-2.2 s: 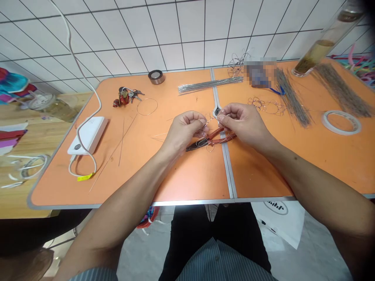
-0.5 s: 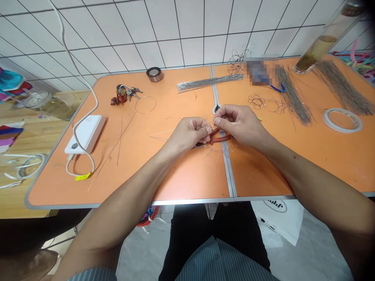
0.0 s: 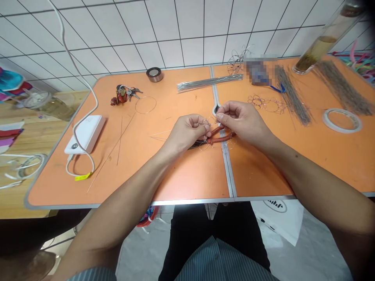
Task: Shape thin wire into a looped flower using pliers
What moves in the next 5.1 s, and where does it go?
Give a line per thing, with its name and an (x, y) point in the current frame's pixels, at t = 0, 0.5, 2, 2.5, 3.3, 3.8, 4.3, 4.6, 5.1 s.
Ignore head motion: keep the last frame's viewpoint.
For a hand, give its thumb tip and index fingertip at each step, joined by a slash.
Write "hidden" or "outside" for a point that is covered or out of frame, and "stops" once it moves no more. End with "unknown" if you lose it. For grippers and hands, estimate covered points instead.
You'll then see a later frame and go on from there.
right hand: (215, 118)/(218, 119) (211, 123)/(217, 125) (211, 125)/(215, 127) (209, 124)/(216, 124) (216, 121)/(220, 122) (214, 119)/(220, 123) (212, 116)/(218, 117) (216, 119)/(219, 119) (216, 117)/(221, 118)

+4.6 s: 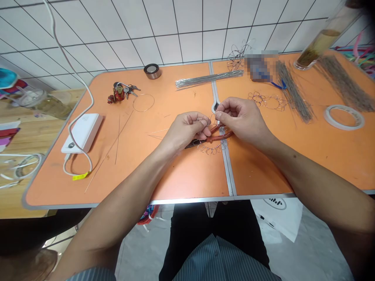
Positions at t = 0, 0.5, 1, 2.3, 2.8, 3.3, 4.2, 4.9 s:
looped wire flower: (213, 140) (213, 139) (214, 139) (209, 130) (207, 127) (213, 125) (209, 108) (201, 92)
left hand: (208, 123)/(210, 125) (209, 122)/(209, 121) (211, 122)/(210, 121) (204, 115)/(201, 115) (203, 121)/(203, 115) (208, 120)/(204, 118) (210, 120)/(203, 120) (205, 112)/(198, 113)
right hand: (215, 116)/(219, 116) (216, 115)/(221, 115) (216, 113)/(221, 114) (208, 113)/(218, 119) (212, 114)/(218, 119) (218, 110)/(220, 115) (227, 87)/(228, 94) (210, 111)/(213, 110)

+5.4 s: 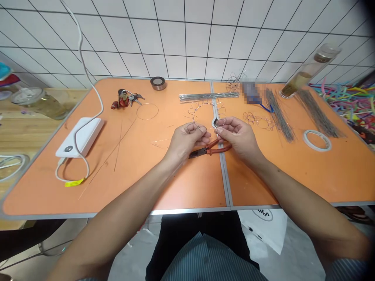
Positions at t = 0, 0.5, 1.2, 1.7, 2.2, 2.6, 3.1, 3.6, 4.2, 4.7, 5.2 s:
looped wire flower: (204, 110) (206, 109) (206, 108) (206, 109) (207, 109) (208, 109) (212, 108) (208, 113) (210, 114) (209, 119) (209, 131)
right hand: (214, 129)/(218, 125) (214, 131)/(218, 124) (214, 131)/(218, 121) (219, 122)/(221, 129) (217, 126)/(222, 128) (217, 128)/(221, 129) (222, 123)/(227, 125) (219, 126)/(223, 129) (223, 122)/(226, 124) (221, 122)/(223, 121) (219, 129)/(222, 130)

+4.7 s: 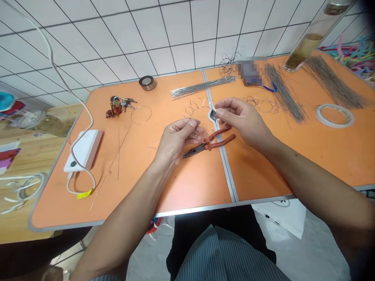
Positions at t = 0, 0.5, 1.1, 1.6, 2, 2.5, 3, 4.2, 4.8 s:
looped wire flower: (199, 113) (203, 126) (203, 132) (203, 132) (204, 134) (208, 139) (206, 136) (207, 145) (208, 143)
left hand: (200, 120)/(199, 125) (202, 121)/(199, 119) (201, 120)/(195, 127) (199, 118)/(194, 126) (202, 120)/(198, 127) (207, 124)/(202, 129) (202, 126)/(199, 131) (207, 124)/(206, 129) (206, 123)/(203, 129)
right hand: (212, 114)/(216, 112) (212, 122)/(216, 122) (209, 118)/(213, 123) (208, 125)/(215, 125) (211, 124)/(213, 124) (210, 127)/(212, 125) (213, 123)/(215, 125) (208, 131)/(212, 131) (209, 131)/(212, 131)

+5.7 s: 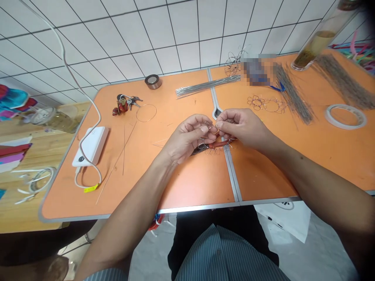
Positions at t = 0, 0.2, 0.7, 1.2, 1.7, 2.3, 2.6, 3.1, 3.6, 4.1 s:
looped wire flower: (216, 143) (215, 142) (214, 143) (214, 143) (210, 143) (93, 114) (72, 162) (93, 193) (78, 204) (139, 173)
left hand: (213, 126)/(209, 124) (212, 125)/(208, 127) (212, 125)/(206, 127) (209, 129)/(203, 131) (215, 125)/(209, 130) (53, 93)/(50, 110) (24, 157)/(20, 165) (55, 196)/(53, 200) (30, 209)/(29, 212) (113, 170)/(112, 170)
right hand: (213, 128)/(219, 129) (213, 130)/(218, 130) (214, 130)/(217, 131) (215, 132)/(218, 134) (210, 128)/(214, 129) (179, 132)/(179, 135) (174, 134)/(176, 137) (174, 135)/(169, 134) (180, 132)/(175, 130) (176, 135)/(179, 128)

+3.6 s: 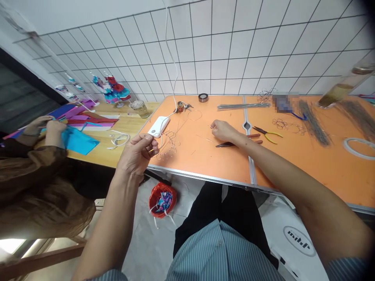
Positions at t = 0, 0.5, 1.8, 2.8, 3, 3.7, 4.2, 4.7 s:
looped wire flower: (166, 145) (198, 141) (234, 121) (241, 134) (241, 135) (237, 131) (233, 131) (229, 133)
short thin wire piece: (206, 139) hidden (250, 102) (246, 121) (247, 121) (253, 112) (256, 109) (257, 114)
left hand: (155, 137)/(150, 140) (191, 132)/(184, 135) (230, 113)/(227, 117) (242, 123)/(240, 128) (244, 123)/(241, 128) (242, 124)/(240, 123) (239, 122)/(236, 125) (223, 124)/(221, 123)
right hand: (217, 132)/(213, 130) (214, 132)/(216, 130) (247, 101)/(253, 99) (243, 126)/(246, 126) (243, 125)/(246, 125) (248, 122)/(249, 122) (251, 117)/(253, 118) (255, 116)/(257, 117)

